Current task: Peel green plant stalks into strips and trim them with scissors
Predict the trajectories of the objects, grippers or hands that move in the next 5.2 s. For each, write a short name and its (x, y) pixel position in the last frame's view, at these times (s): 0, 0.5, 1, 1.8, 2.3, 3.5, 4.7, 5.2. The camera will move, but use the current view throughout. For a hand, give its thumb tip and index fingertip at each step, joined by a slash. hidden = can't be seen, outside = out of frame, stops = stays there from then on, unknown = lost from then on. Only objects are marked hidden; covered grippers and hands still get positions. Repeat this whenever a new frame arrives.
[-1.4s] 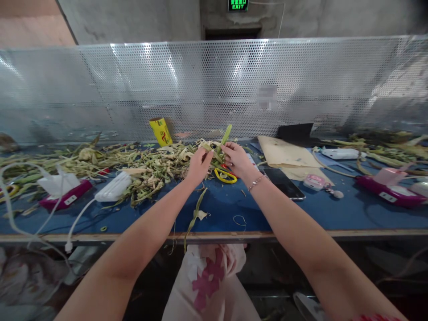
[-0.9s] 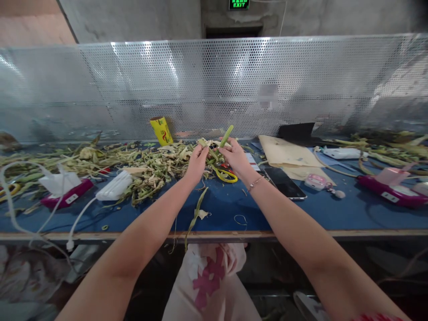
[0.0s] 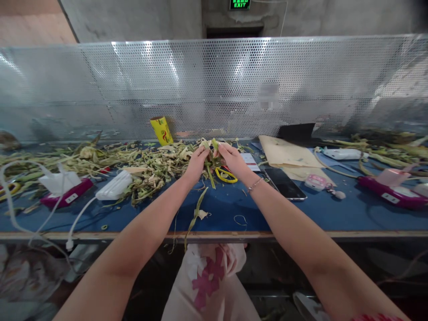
left hand: (213, 147)/(210, 155) (204, 142)/(206, 151) (210, 146)/(206, 147) (209, 148)/(208, 145) (212, 150)/(213, 145) (209, 155)/(211, 149) (212, 150)/(217, 149) (210, 149)/(213, 148)
right hand: (216, 146)/(215, 159) (216, 149)/(223, 158) (220, 147)/(224, 156) (219, 147)/(223, 155) (217, 147)/(219, 152) (215, 148)/(219, 154) (218, 151)/(221, 150) (221, 146)/(223, 143)

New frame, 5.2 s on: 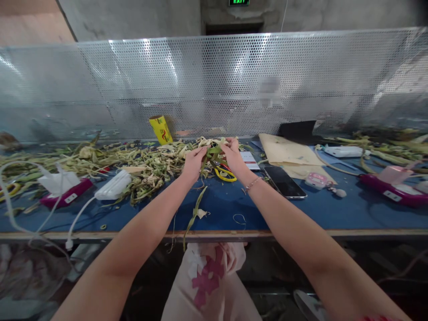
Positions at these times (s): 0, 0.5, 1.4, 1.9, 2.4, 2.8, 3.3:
left hand: (209, 147)/(212, 147) (207, 149)/(208, 149) (207, 147)/(205, 154) (199, 144)/(199, 151) (205, 145)/(205, 152) (206, 144)/(205, 149) (202, 143)/(203, 146)
right hand: (220, 144)/(222, 141) (219, 143)/(224, 151) (224, 144)/(226, 150) (221, 145)/(220, 151) (220, 147)/(217, 148) stops

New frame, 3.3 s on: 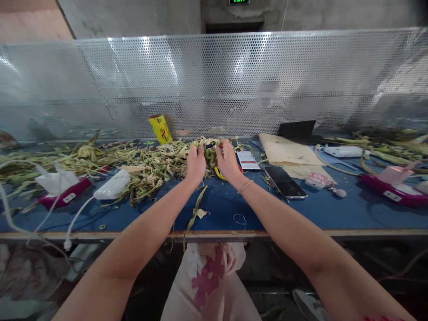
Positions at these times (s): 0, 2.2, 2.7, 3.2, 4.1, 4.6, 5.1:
left hand: (202, 142)/(203, 145) (188, 142)/(191, 147) (204, 141)/(202, 154) (190, 139)/(193, 148) (204, 143)/(201, 150) (210, 146)/(205, 157) unknown

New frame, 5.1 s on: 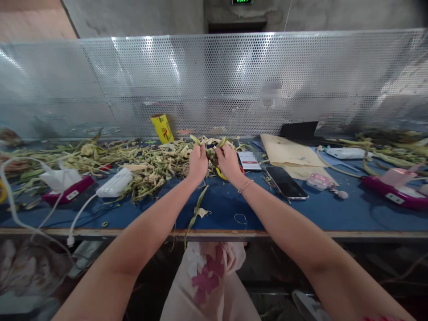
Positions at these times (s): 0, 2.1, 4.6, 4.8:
green plant stalk strips: (211, 152) (210, 150) (223, 148) (222, 149)
right hand: (216, 148)/(215, 151) (217, 144)/(215, 148) (228, 142)/(233, 150) (226, 142)/(229, 149)

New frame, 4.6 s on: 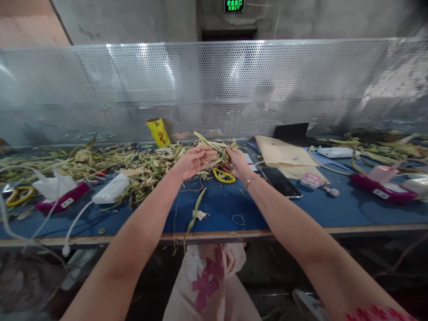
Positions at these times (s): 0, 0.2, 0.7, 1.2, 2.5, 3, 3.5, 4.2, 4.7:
green plant stalk strips: (219, 152) (218, 152) (218, 155) (219, 162) (211, 151) (208, 152) (213, 151) stops
left hand: (207, 153)/(210, 150) (209, 152)/(207, 152) (213, 154)/(216, 155) (220, 162)/(216, 168) (209, 156)/(210, 160) (208, 155)/(205, 159) (209, 155)/(205, 161) (212, 162)/(208, 165) (214, 161)/(211, 161)
right hand: (224, 146)/(230, 153) (222, 145)/(226, 152) (218, 149)/(222, 155) (215, 153)/(222, 159) (212, 152)/(216, 158) (217, 149)/(215, 157) (222, 143)/(218, 146) (211, 151)/(206, 156) (212, 151)/(210, 152)

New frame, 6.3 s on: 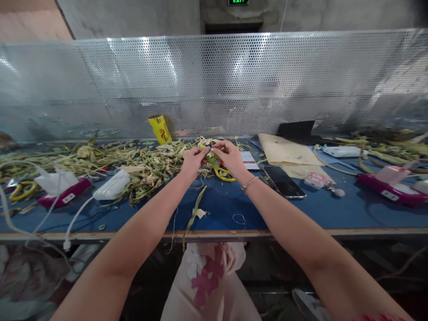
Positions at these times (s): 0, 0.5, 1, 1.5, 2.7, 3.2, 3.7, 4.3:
right hand: (212, 148)/(212, 148) (215, 148)/(215, 147) (215, 149)/(216, 148) (217, 147)/(212, 148) (221, 143)/(225, 155) (220, 143)/(224, 154) (215, 147)/(224, 153) (217, 146)/(222, 153)

